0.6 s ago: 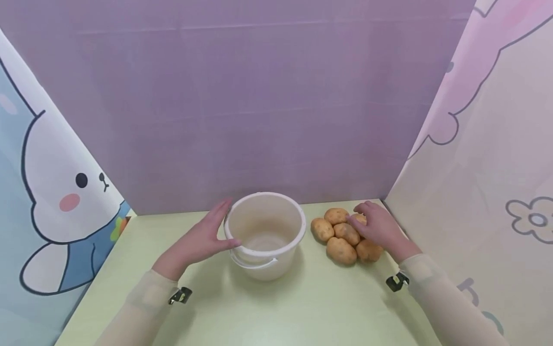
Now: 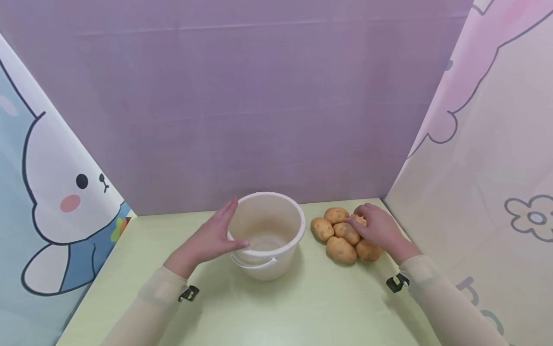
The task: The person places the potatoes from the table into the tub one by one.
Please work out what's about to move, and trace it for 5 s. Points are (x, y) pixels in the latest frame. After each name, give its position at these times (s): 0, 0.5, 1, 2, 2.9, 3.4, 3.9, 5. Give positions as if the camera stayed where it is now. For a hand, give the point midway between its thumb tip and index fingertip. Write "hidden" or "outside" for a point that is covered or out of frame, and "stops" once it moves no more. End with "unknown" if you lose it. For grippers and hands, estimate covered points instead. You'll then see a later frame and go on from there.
yellow-brown potato: (368, 250) (368, 250) (368, 250) (368, 250) (368, 249) (368, 246) (366, 237) (335, 208)
right hand: (350, 218) (350, 219) (355, 236) (359, 252) (360, 253) (361, 248) (359, 238) (326, 211)

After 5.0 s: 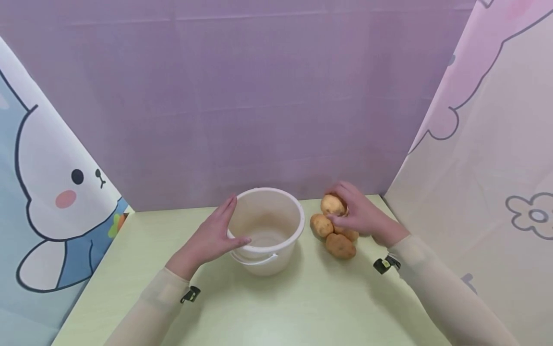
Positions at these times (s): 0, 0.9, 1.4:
yellow-brown potato: (334, 205) (308, 195) (290, 197)
right hand: (325, 208) (299, 197) (281, 201)

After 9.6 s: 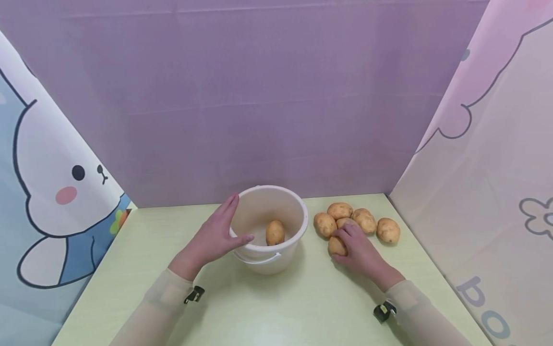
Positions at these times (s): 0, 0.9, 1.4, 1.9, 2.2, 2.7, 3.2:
yellow-brown potato: (340, 246) (339, 241) (338, 231) (335, 218) (332, 212) (320, 205) (309, 201)
right hand: (331, 247) (332, 241) (330, 230) (326, 219) (323, 213) (311, 207) (299, 203)

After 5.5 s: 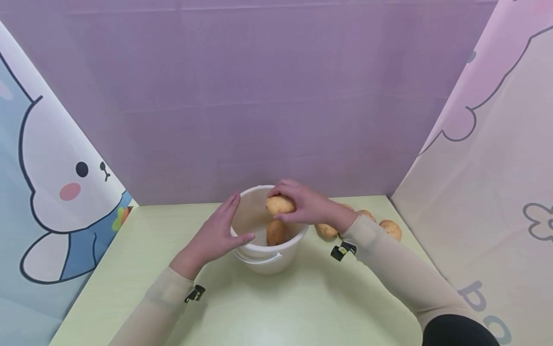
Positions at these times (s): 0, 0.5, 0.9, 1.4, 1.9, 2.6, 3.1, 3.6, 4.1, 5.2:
yellow-brown potato: (281, 205) (280, 205) (279, 208) (280, 210) (269, 233) stops
right hand: (269, 209) (269, 210) (269, 212) (270, 215) (270, 217) (302, 209) (346, 207) (373, 216) (381, 221) (378, 227)

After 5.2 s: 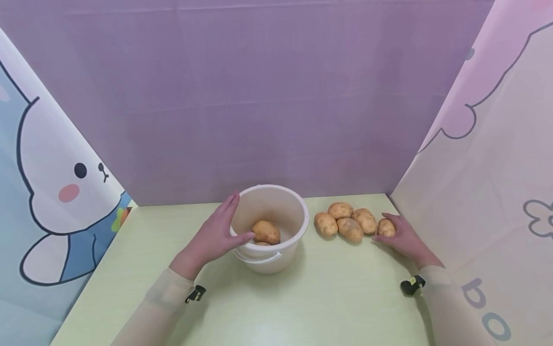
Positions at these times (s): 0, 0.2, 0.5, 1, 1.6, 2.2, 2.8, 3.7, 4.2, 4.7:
yellow-brown potato: (387, 229) (387, 228) (388, 228) (389, 224) (381, 218) (373, 213) (363, 208) (342, 199) (331, 196) (316, 193)
right hand: (377, 225) (377, 226) (379, 225) (380, 221) (372, 213) (363, 210) (353, 205) (332, 199) (319, 195) (306, 194)

